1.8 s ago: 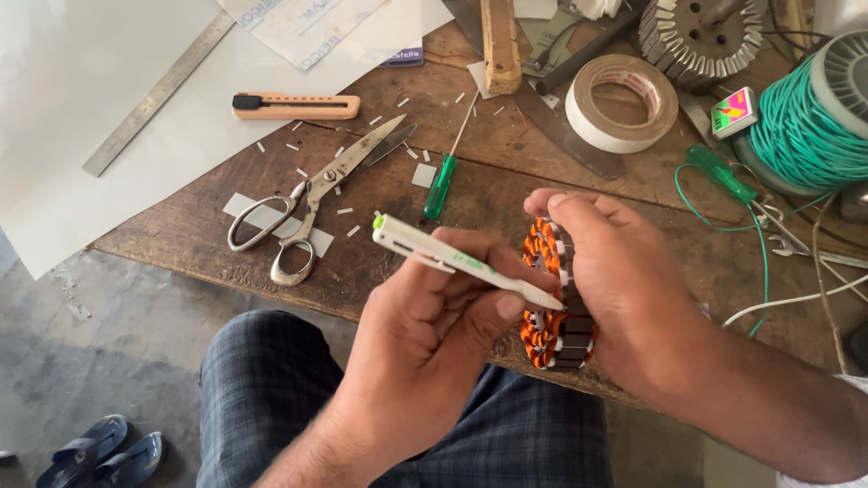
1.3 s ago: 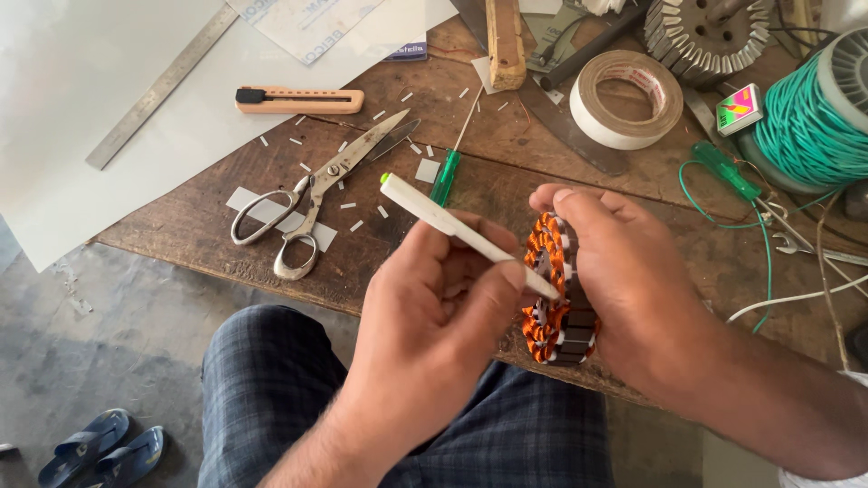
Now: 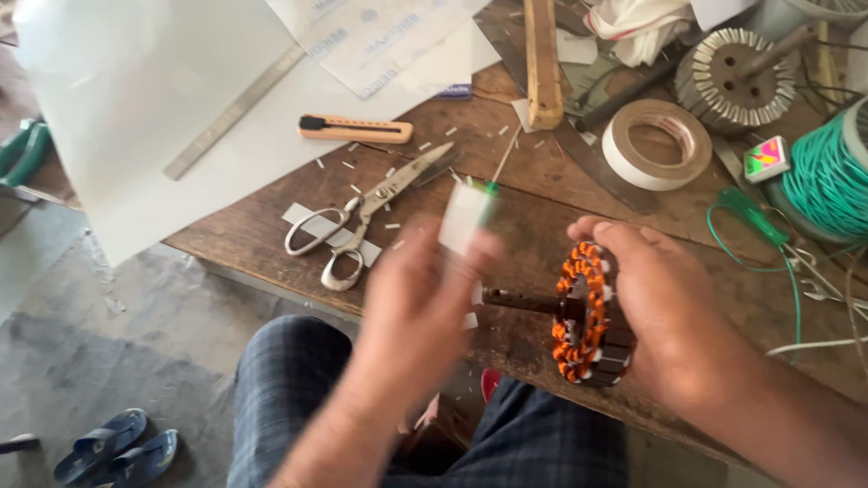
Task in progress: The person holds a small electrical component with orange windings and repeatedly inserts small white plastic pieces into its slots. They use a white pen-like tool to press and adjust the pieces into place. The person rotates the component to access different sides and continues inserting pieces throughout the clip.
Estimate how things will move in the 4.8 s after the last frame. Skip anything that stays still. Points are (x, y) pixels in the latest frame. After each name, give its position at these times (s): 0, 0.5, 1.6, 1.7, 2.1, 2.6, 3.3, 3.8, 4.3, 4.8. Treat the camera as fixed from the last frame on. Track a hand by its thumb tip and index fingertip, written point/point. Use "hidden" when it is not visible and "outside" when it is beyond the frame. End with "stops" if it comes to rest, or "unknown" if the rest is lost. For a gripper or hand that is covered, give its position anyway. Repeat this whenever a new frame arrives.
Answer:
white pen: (464, 230) (419, 247) stops
small white plastic piece: hidden hidden (583, 330) (584, 333) (587, 345) (592, 362) (592, 363) (591, 367) hidden hidden
left hand: (493, 251)/(484, 252) (468, 351)/(462, 307) (580, 342)/(582, 314) (581, 343)/(583, 316) (578, 362)/(591, 340) (580, 359)/(589, 339) (571, 367)/(587, 347) (572, 368)/(586, 350) (585, 360)/(590, 341) (581, 361)/(580, 339)
right hand: (601, 232)/(582, 238) (600, 228)/(584, 232) (596, 234)/(574, 238) (595, 232)/(572, 239) (595, 237)/(574, 240) (595, 238)/(573, 241) (592, 241)/(570, 242) (593, 245)/(573, 244) (590, 246)/(565, 245) (583, 243)/(561, 250)

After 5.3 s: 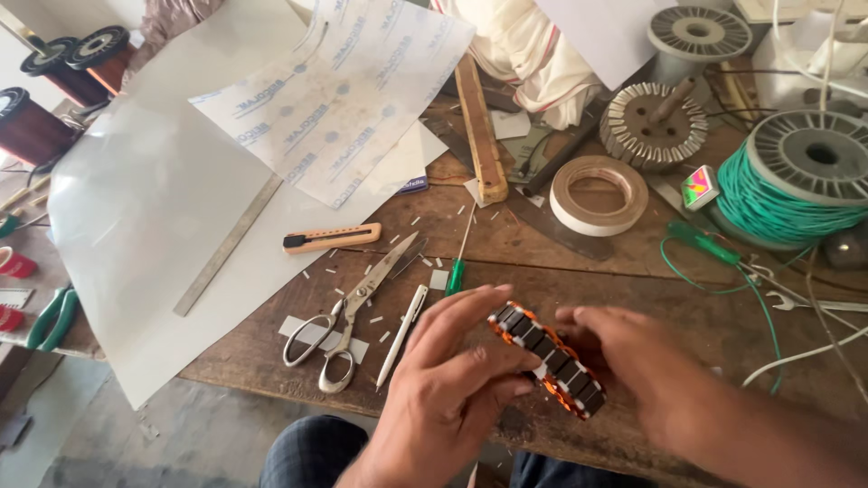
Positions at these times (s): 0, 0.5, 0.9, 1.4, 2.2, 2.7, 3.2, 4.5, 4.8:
stator with orange windings: (547, 358) (559, 380) (567, 383) (564, 386) (564, 384) (554, 368) (560, 352) (586, 369) (584, 364)
left hand: (526, 390)/(523, 359) (562, 422)/(539, 407) (582, 432)/(564, 400) (572, 430)/(558, 406) (567, 426)/(589, 386) (523, 407)/(492, 368) (487, 371)/(510, 409) (502, 333)/(506, 356) (493, 356)/(484, 328)
right hand: (576, 302)/(556, 316) (550, 323)/(553, 335) (559, 329)/(558, 340) (551, 330)/(548, 339) (553, 336)/(547, 339) (562, 319)/(564, 328) (582, 309)/(567, 328) (563, 275)/(554, 283) (556, 262)/(555, 282)

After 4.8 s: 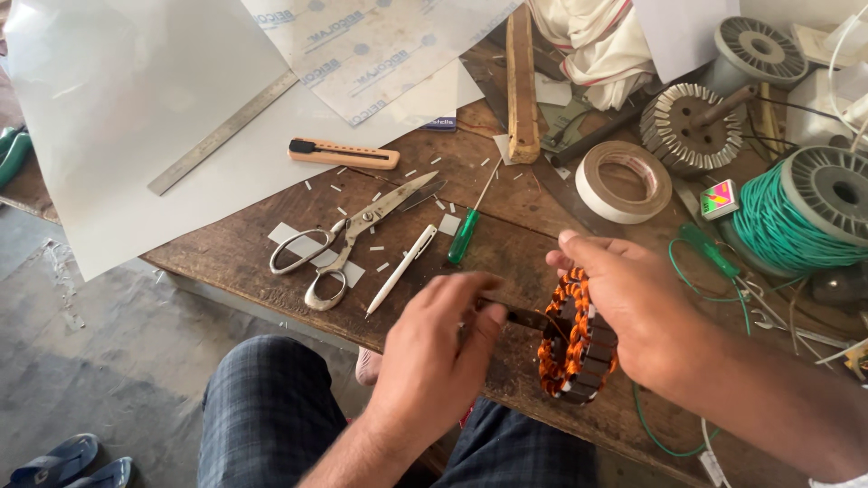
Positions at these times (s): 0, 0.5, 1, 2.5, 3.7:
stator with orange windings: (576, 336) (577, 308) (562, 315) (557, 335) (556, 333)
left hand: (497, 307)/(490, 280) (557, 391)/(521, 376) (556, 397)/(546, 369) (556, 370)/(536, 374) (429, 335)/(434, 299)
right hand: (570, 236)/(560, 256) (668, 255)/(652, 263) (592, 245)/(581, 255) (564, 261)/(547, 266) (556, 252)/(544, 258)

